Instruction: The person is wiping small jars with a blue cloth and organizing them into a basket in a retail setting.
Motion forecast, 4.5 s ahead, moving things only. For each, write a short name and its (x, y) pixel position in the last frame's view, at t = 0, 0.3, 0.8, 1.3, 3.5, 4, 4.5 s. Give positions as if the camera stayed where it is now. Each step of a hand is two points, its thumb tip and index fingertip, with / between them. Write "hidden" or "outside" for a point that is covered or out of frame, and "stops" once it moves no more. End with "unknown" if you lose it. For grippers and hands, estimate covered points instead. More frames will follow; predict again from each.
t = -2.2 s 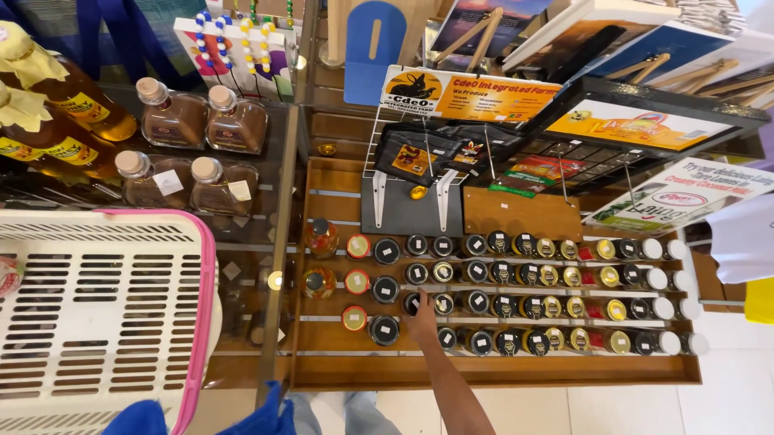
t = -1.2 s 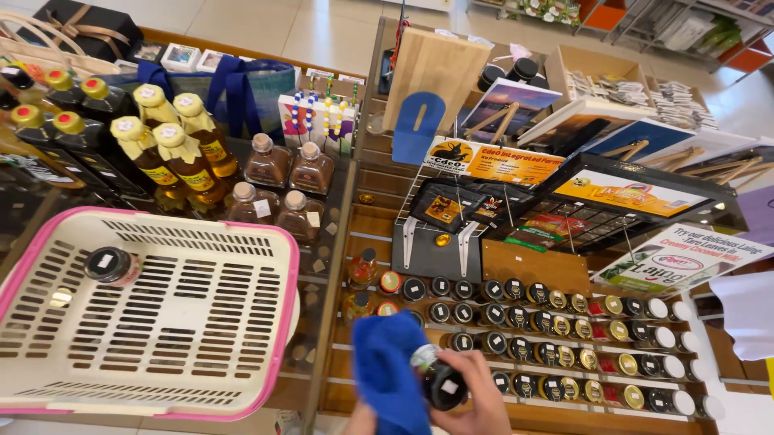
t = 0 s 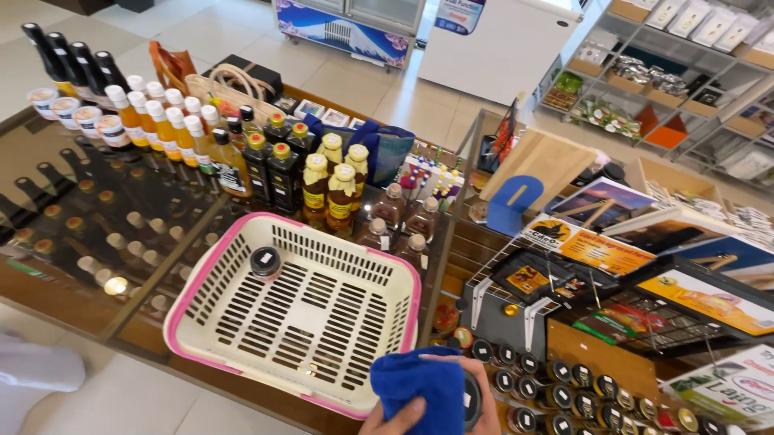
blue cloth: (418, 389) (379, 381) (275, 389) (243, 413) hidden hidden (482, 396)
small black-lidded jar: (467, 396) (419, 388) (330, 287) (303, 267) (295, 263) stops
small black-lidded jar: hidden hidden hidden hidden (507, 368) (500, 372) (553, 374)
left hand: (416, 393)/(421, 367) (377, 397)/(379, 358) (260, 381)/(274, 362) (224, 426)/(234, 392) unknown
right hand: (428, 399)/(440, 361) (395, 403)/(398, 350) (316, 305)/(335, 276) (292, 279)/(311, 253) (491, 377)/(504, 356) (486, 380)/(499, 366) (537, 389)/(551, 368)

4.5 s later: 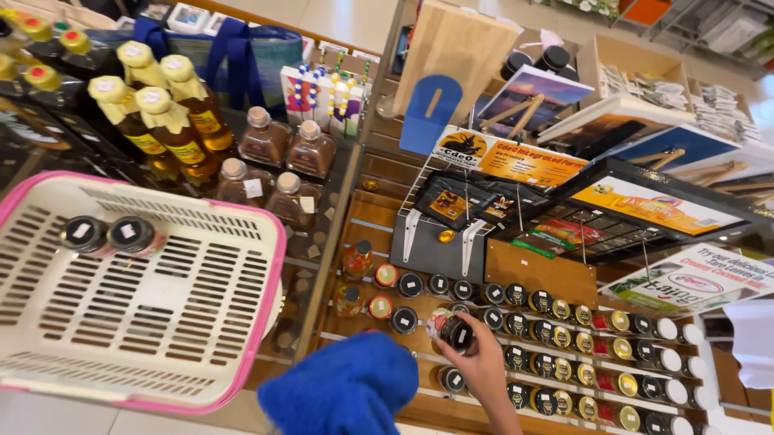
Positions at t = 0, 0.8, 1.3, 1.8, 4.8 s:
blue cloth: (341, 387) (311, 384) (255, 382) (187, 382) hidden
small black-lidded jar: (451, 330) (342, 371) (276, 382) (213, 272) (175, 243)
small black-lidded jar: (438, 284) (438, 284) (438, 284) (438, 284) (451, 294)
left hand: (406, 434)/(412, 400) (302, 370)/(316, 347) (278, 352)/(285, 324) (228, 397)/(217, 376) unknown
right hand: (441, 343)/(460, 315) (314, 391)/(331, 336) (250, 408)/(244, 356) (198, 292)/(216, 247) (439, 299)/(458, 288)

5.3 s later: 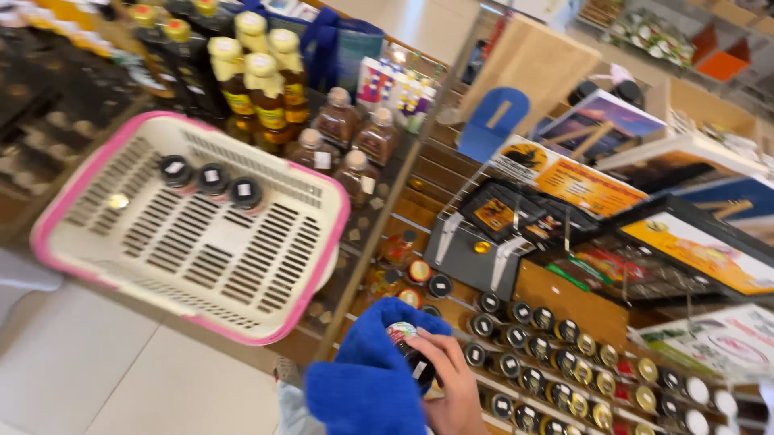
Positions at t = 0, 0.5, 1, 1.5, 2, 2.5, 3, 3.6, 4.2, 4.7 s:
blue cloth: hidden (309, 369) (293, 327) (244, 324) (243, 314) (230, 312) (218, 313) (213, 314) (148, 310) (146, 295)
small black-lidded jar: (412, 356) (336, 327) (302, 307) (267, 285) (269, 282) (258, 294) (263, 296) (256, 243) (283, 216) (243, 207)
right hand: (405, 381)/(412, 340) (313, 341)/(300, 319) (267, 308)/(257, 283) (237, 301)/(235, 274) (232, 297)/(244, 260) (231, 307)/(230, 277) (245, 306)/(242, 283) (236, 266)/(256, 226) (272, 231)/(286, 203) (276, 242)/(286, 208)

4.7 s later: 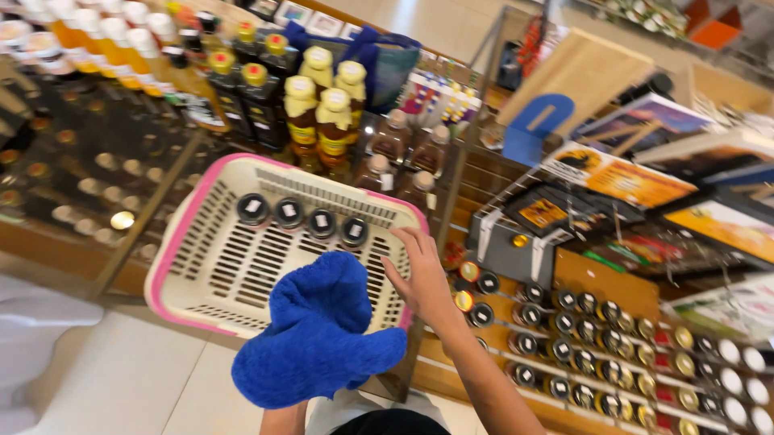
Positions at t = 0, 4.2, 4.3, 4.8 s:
blue cloth: (314, 332) (406, 385) (391, 382) (285, 329)
small black-lidded jar: (521, 375) (452, 382) (422, 372) (375, 291)
left hand: (375, 339)/(338, 273) outside/(380, 415) (383, 433)/(373, 399) (328, 330)/(324, 301)
right hand: (386, 263)/(395, 230) (430, 375)/(431, 343) (405, 367)/(402, 336) (365, 310)/(372, 269)

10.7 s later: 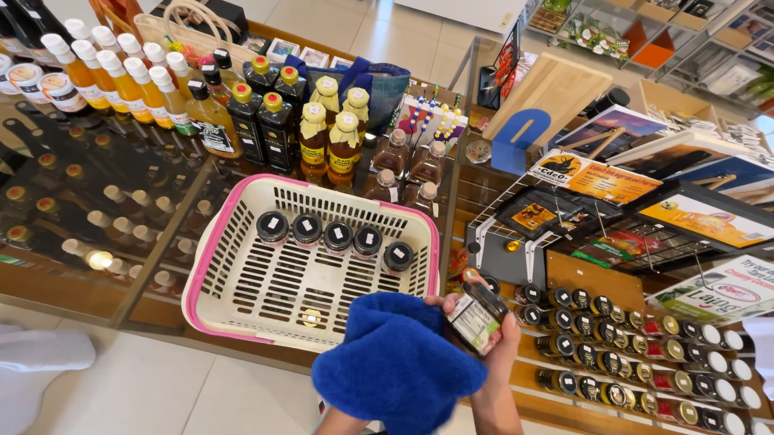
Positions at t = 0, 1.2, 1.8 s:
small black-lidded jar: (475, 319) (458, 324) (458, 308)
left hand: (427, 341)/(415, 311) (447, 351)/(442, 331) (439, 359)/(431, 338)
right hand: (497, 316)/(467, 278) (495, 309)/(439, 295) (503, 301)/(447, 281)

